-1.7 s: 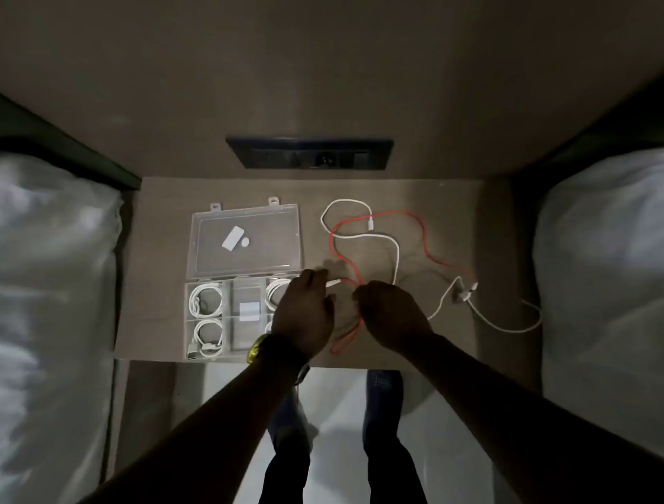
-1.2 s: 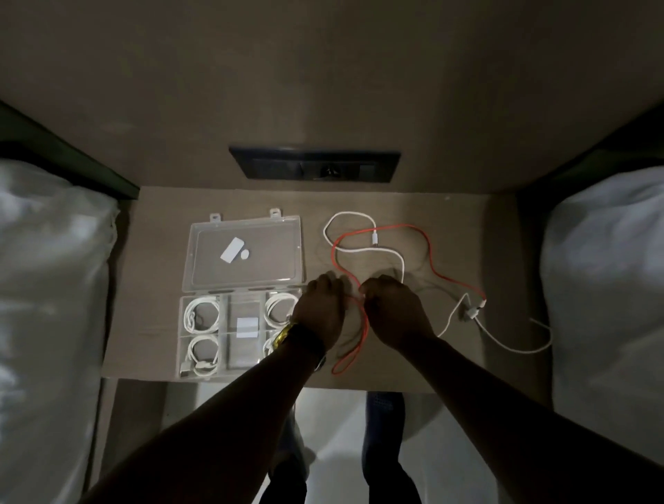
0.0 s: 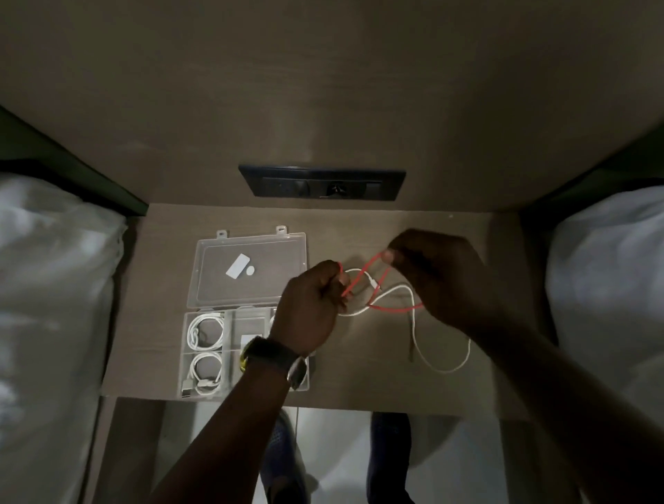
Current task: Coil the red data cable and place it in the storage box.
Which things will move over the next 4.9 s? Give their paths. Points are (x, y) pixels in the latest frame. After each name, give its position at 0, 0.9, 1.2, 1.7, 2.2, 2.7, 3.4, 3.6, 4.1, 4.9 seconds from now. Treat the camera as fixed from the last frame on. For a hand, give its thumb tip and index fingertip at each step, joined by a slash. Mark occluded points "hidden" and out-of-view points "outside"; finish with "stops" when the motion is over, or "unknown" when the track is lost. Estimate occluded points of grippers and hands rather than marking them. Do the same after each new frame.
red data cable: (369, 279) (339, 256) (299, 250) (324, 235) (341, 280) (293, 269) (341, 298) (344, 314) (292, 358) (249, 322)
left hand: (338, 273)/(346, 289) (321, 241)/(338, 252) (251, 191)/(255, 178) (285, 207)/(308, 220) (334, 260)/(342, 288) (278, 240)/(296, 240) (337, 278)/(343, 301) (332, 298)/(345, 320) (276, 352)/(280, 351) (238, 315)/(234, 316)
right hand: (387, 248)/(387, 260) (336, 229)/(334, 231) (332, 294)/(329, 294) (346, 226)/(337, 230) (361, 248)/(363, 243) (321, 320)/(302, 299) (334, 311)/(344, 267) (322, 328)/(312, 301) (286, 354)/(290, 362) (246, 315)/(238, 311)

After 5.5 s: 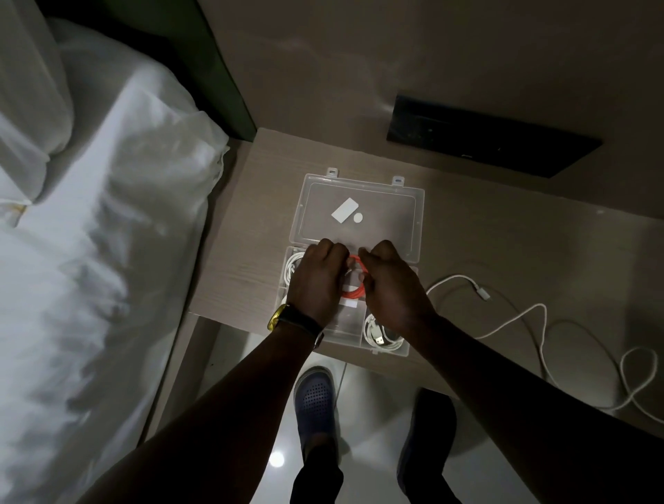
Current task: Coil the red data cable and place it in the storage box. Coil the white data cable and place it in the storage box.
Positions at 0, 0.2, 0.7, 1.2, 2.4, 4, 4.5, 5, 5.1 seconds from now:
red data cable: (354, 277) (353, 276) (351, 284) (351, 287) (352, 289) (380, 288) stops
white data cable: (542, 341) (542, 341) (542, 341) (542, 341) (542, 341) (606, 247) outside (529, 304) (582, 283)
left hand: (343, 262)/(342, 265) (345, 263)/(346, 259) (337, 271)/(343, 265) (337, 277)/(340, 273) (337, 281)/(341, 276) (497, 306)/(504, 316) (572, 323)/(584, 355) (520, 279)/(539, 281) (533, 297)/(555, 322)
right hand: (368, 276)/(361, 249) (370, 268)/(357, 244) (360, 272)/(350, 268) (375, 278)/(361, 271) (355, 308)/(359, 266) unknown

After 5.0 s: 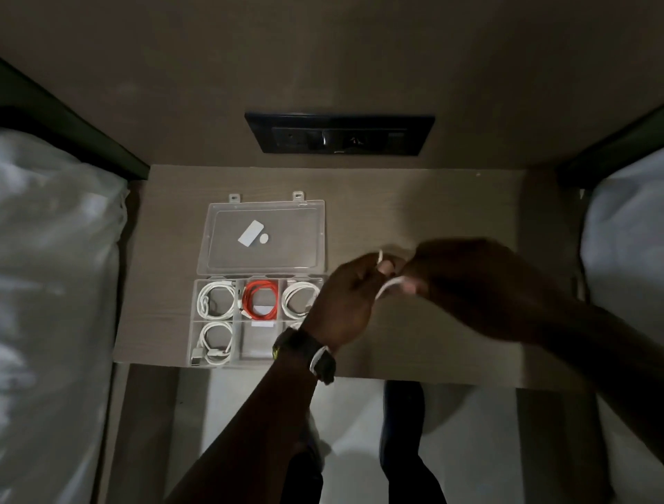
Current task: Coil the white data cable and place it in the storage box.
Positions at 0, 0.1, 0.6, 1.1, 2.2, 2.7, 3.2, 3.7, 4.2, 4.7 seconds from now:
white data cable: (392, 283) (429, 255) (355, 314) (364, 280) (299, 320) (357, 312) (329, 319) (314, 314) (249, 358) (210, 345)
left hand: (382, 262)/(402, 259) (392, 276)/(415, 295) (298, 223)/(312, 225) (340, 233)/(360, 249) (310, 246)/(323, 262) (340, 253)/(351, 297) (312, 270)/(328, 297) (317, 268)/(329, 302) (249, 341)/(263, 341) (226, 325)/(233, 321)
right hand: (403, 292)/(393, 285) (402, 241)/(406, 234) (383, 334)/(360, 315) (371, 246)/(359, 251) (380, 346)/(383, 359) (372, 272)/(363, 272) (360, 325)/(343, 315) (342, 302)/(331, 305) (283, 347)/(280, 350) (261, 330)/(258, 331)

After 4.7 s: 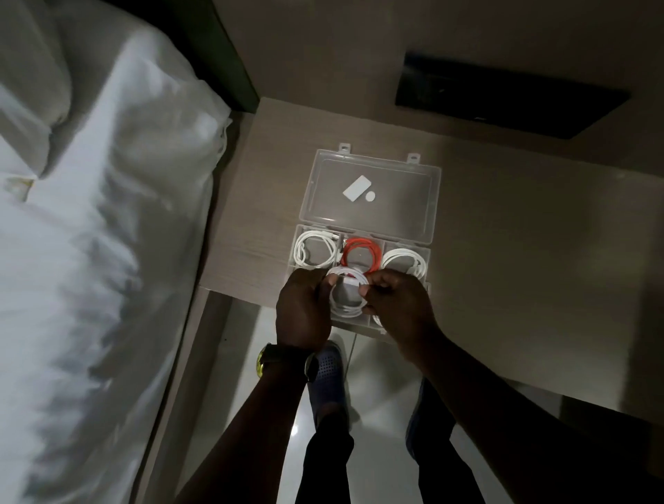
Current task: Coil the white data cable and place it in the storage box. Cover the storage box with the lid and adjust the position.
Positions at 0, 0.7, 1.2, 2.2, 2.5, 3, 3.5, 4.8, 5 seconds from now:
white data cable: (348, 291) (355, 300) (360, 302) (360, 312) (359, 313) (358, 313) (371, 279) stops
clear plastic storage box with hinged lid: (357, 277) (357, 277) (357, 277) (357, 277) (357, 277) (357, 277) (370, 255) (370, 263) (372, 264)
left hand: (329, 276)/(332, 274) (336, 294)/(343, 287) (340, 295)/(344, 297) (335, 297)/(349, 296) (338, 298)/(346, 290) (342, 298)/(352, 292) (343, 270)/(353, 260) (325, 299)/(315, 248) (331, 313)/(318, 248)
right hand: (362, 289)/(359, 289) (374, 297)/(372, 295) (378, 292)/(377, 287) (370, 291)/(367, 296) (373, 315)/(363, 282) (380, 344)/(367, 288) (389, 301)/(378, 256) (420, 290)/(423, 242) (415, 313)/(421, 243)

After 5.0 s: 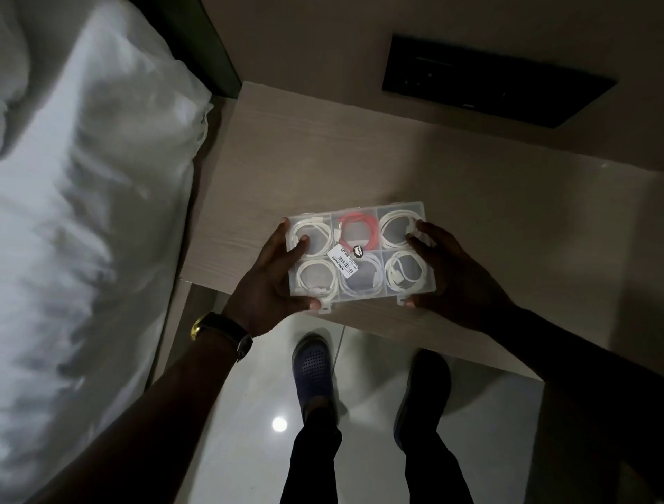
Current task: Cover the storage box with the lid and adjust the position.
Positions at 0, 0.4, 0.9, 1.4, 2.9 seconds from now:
clear plastic storage box with hinged lid: (360, 254) (361, 254) (360, 254) (369, 239) (446, 159)
left hand: (318, 304)/(305, 237) (330, 308)/(306, 242) (332, 309)/(308, 241) (329, 290)/(314, 220) (375, 181)/(372, 153)
right hand: (404, 303)/(410, 232) (404, 297)/(413, 235) (408, 299)/(412, 237) (412, 287)/(423, 226) (475, 211)/(501, 156)

